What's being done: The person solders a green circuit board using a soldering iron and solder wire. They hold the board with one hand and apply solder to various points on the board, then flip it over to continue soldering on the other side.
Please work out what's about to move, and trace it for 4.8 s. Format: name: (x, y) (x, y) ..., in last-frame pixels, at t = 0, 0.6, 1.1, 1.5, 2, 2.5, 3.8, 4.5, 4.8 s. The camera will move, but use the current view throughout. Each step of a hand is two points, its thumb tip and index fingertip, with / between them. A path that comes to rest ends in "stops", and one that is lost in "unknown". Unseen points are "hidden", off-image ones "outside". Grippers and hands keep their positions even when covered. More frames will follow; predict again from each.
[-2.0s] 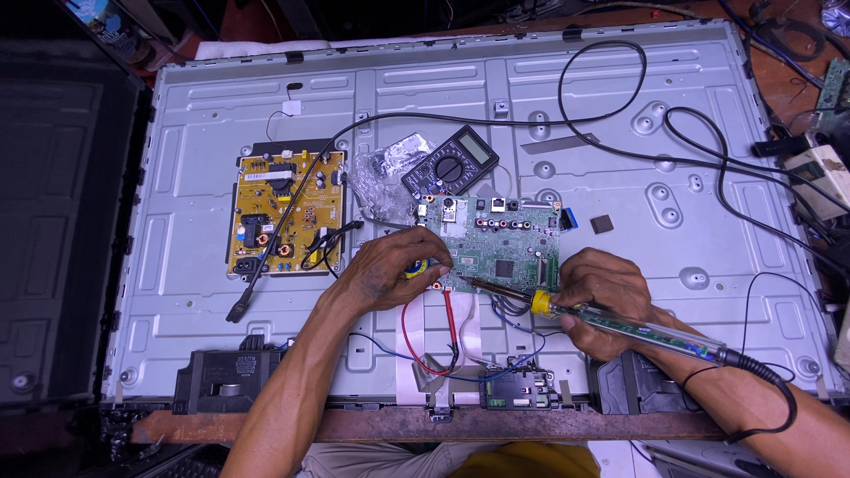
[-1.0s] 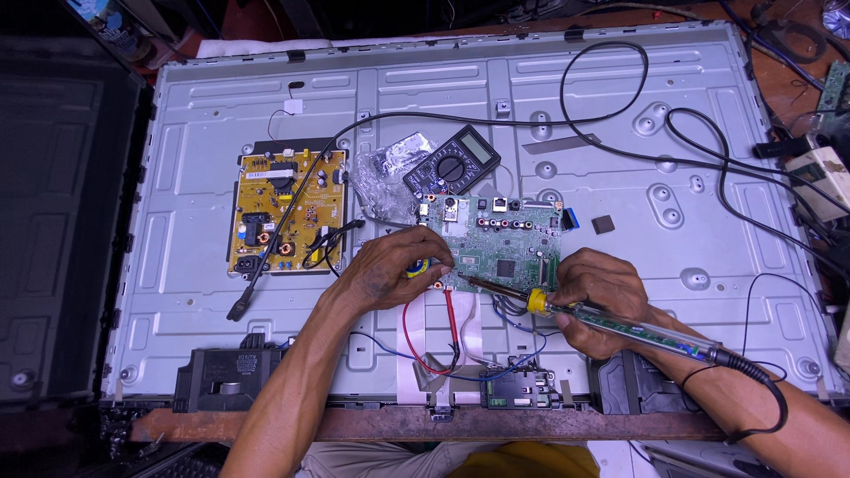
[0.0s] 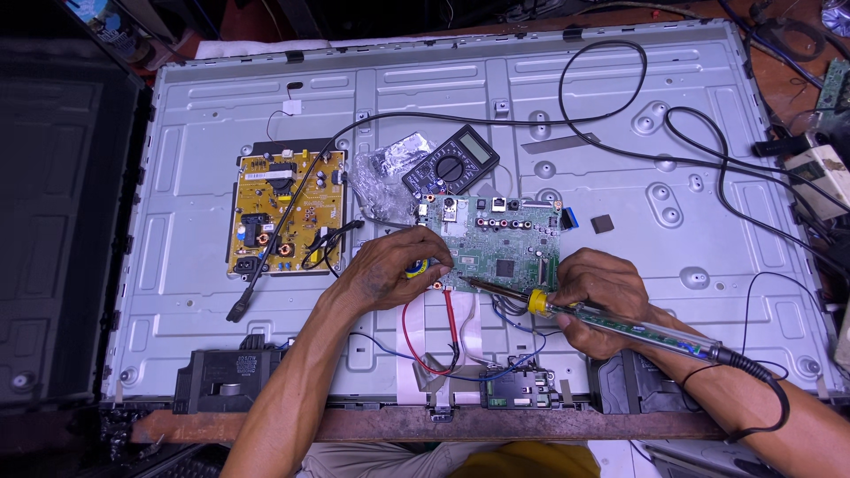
soldering iron with clear handle and yellow collar: (591, 317) (596, 315) (594, 316) (598, 317) (597, 312) (600, 314) (667, 161) (569, 246) (546, 285)
green circuit board: (491, 244) (491, 244) (491, 244) (491, 244) (491, 244) (491, 244) (491, 244) (499, 237) (515, 228)
yellow and blue solder wire spool: (416, 268) (415, 268) (416, 268) (417, 268) (417, 267) (418, 267) (408, 290) (412, 256) (415, 254)
left hand: (445, 268)/(444, 269) (446, 267)/(445, 269) (445, 268)/(444, 268) (446, 268)/(445, 268) (446, 268)/(445, 268) (446, 268)/(445, 268) (434, 298)/(436, 278) (452, 274)/(432, 233) (455, 258)/(446, 219)
right hand: (561, 313)/(555, 305) (565, 312)/(560, 304) (561, 312)/(559, 306) (567, 313)/(560, 305) (564, 309)/(560, 301) (569, 311)/(563, 305) (652, 163)/(646, 131) (543, 259)/(534, 231) (530, 298)/(517, 288)

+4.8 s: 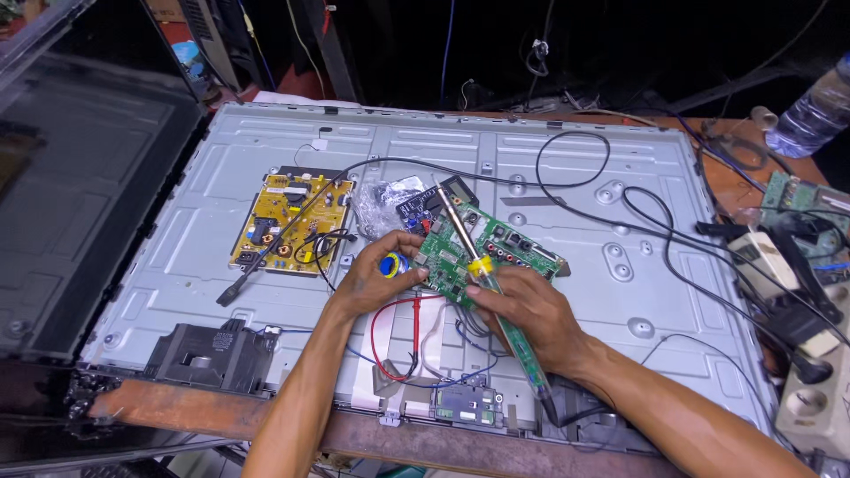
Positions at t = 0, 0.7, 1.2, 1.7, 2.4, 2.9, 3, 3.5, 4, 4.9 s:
soldering iron with clear handle and yellow collar: (494, 295) (506, 273) (522, 255) (536, 247) (507, 232) (498, 233) (492, 236) (500, 231) (520, 219) (537, 214)
green circuit board: (483, 260) (470, 267) (467, 269) (471, 264) (464, 272) (454, 273) (452, 274) (456, 266) (466, 252) (475, 239)
yellow and blue solder wire spool: (392, 266) (385, 266) (386, 266) (387, 266) (383, 270) (376, 275) (375, 277) (373, 275) (368, 271) (355, 253)
left hand: (425, 274)/(423, 241) (417, 274)/(414, 243) (415, 273)/(413, 242) (416, 272)/(415, 240) (404, 295)/(397, 267) (399, 306)/(390, 278) (396, 303)/(390, 280) (398, 311)/(395, 278) (398, 285)/(400, 269) (385, 255)/(387, 249)
right hand: (481, 308)/(468, 292) (510, 287)/(487, 254) (505, 275)/(503, 233) (509, 271)/(517, 224) (476, 256)/(478, 208) (471, 269)/(479, 219) (470, 270)/(475, 221) (477, 250)/(480, 213) (495, 238)/(504, 199) (507, 232)/(521, 193)

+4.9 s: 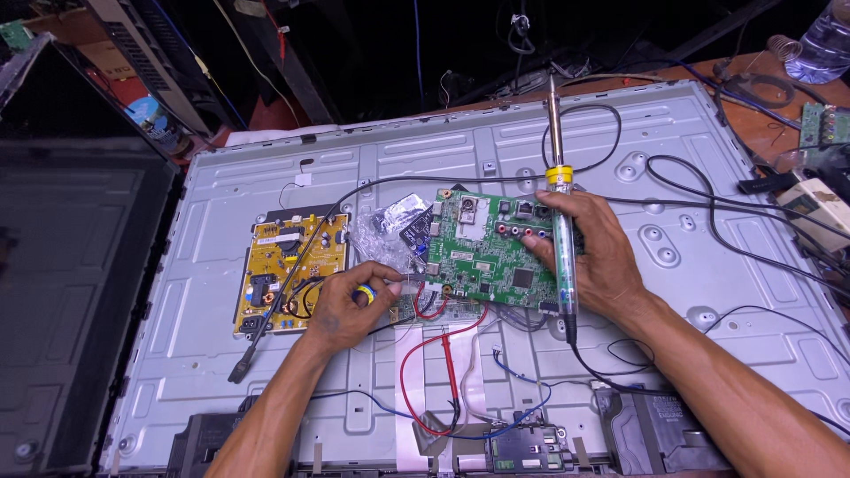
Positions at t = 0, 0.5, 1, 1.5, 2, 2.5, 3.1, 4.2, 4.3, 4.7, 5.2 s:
soldering iron with clear handle and yellow collar: (563, 216) (530, 238) (531, 241) (534, 241) (535, 240) (537, 239) (537, 238) (533, 243) (534, 243) (539, 239) (548, 234)
green circuit board: (493, 251) (476, 282) (476, 283) (475, 282) (475, 281) (475, 278) (477, 280) (476, 288) (475, 285) (472, 278) (466, 274)
yellow and blue solder wire spool: (364, 295) (386, 313) (383, 313) (386, 314) (384, 311) (383, 311) (388, 318) (388, 327) (387, 323) (380, 314) (370, 305)
left hand: (398, 291)/(399, 283) (424, 314)/(413, 309) (419, 312)/(411, 310) (416, 318)/(410, 308) (413, 314)/(412, 302) (412, 311)/(410, 299) (419, 320)/(409, 309) (421, 326)/(407, 321) (417, 323)/(404, 319) (409, 312)/(400, 306) (394, 297)/(390, 295)
right hand: (531, 242)/(540, 196) (507, 266)/(506, 223) (508, 267)/(506, 223) (508, 269)/(508, 222) (508, 266)/(510, 220) (508, 264)/(510, 217) (510, 267)/(510, 218) (506, 272)/(507, 220) (505, 274)/(508, 219) (521, 260)/(515, 212) (533, 257)/(528, 209)

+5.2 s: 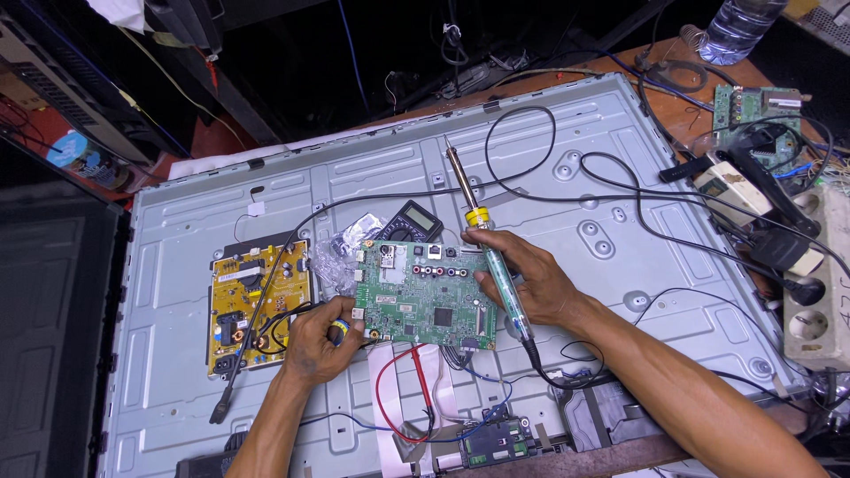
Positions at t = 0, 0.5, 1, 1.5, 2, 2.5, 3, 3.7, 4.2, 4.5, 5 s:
soldering iron with clear handle and yellow collar: (491, 252) (494, 251) (489, 250) (491, 251) (497, 259) (492, 264) (495, 276) (494, 282) (486, 274) stops
green circuit board: (424, 293) (430, 297) (432, 302) (429, 302) (428, 299) (415, 295) (414, 300) (412, 300) (403, 294) stops
yellow and blue solder wire spool: (339, 332) (347, 343) (349, 349) (345, 345) (341, 333) (328, 325) hidden hidden hidden (328, 338) (345, 336)
left hand: (360, 322)/(357, 319) (376, 334)/(361, 334) (380, 344)/(362, 345) (373, 337)/(359, 338) (363, 324)/(356, 321) (344, 317)/(347, 314) (343, 308)/(346, 314) (335, 305)/(342, 317) (326, 315)/(339, 310) (345, 329)/(343, 295) (381, 344)/(345, 293)
right hand: (481, 274)/(471, 232) (482, 274)/(474, 231) (481, 270)/(470, 226) (483, 271)/(470, 229) (485, 276)/(476, 242) (482, 282)/(471, 245) (478, 294)/(469, 260) (477, 298)/(466, 266) (467, 298)/(458, 259) (468, 294)/(461, 255) (469, 290)/(456, 259)

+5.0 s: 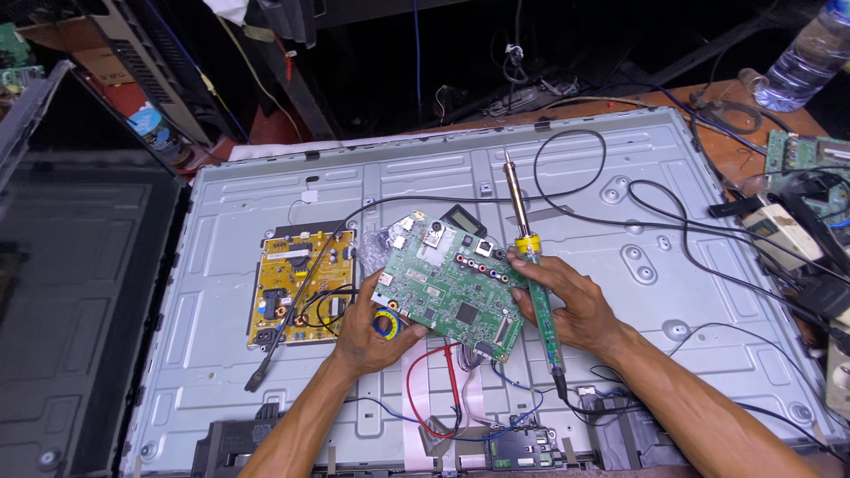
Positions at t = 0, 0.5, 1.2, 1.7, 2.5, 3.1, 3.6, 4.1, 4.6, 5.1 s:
soldering iron with clear handle and yellow collar: (537, 279) (533, 291) (534, 302) (500, 377) (493, 374) (495, 373) (495, 374) stops
green circuit board: (449, 285) (446, 291) (433, 284) (414, 289) (419, 294) (421, 293) (424, 305) stops
yellow and blue solder wire spool: (385, 324) (380, 326) (365, 310) (350, 308) (355, 310) (356, 310) (360, 307) stops
left hand: (419, 336)/(390, 283) (421, 338)/(374, 263) (383, 311)/(366, 249) (373, 308)/(365, 248) (380, 311)/(374, 250) (379, 310)/(373, 250) (379, 308)/(385, 257) stops
right hand: (516, 293)/(510, 261) (511, 302)/(505, 275) (508, 333)/(506, 289) (496, 397)/(473, 385) (488, 387)/(464, 379) stops

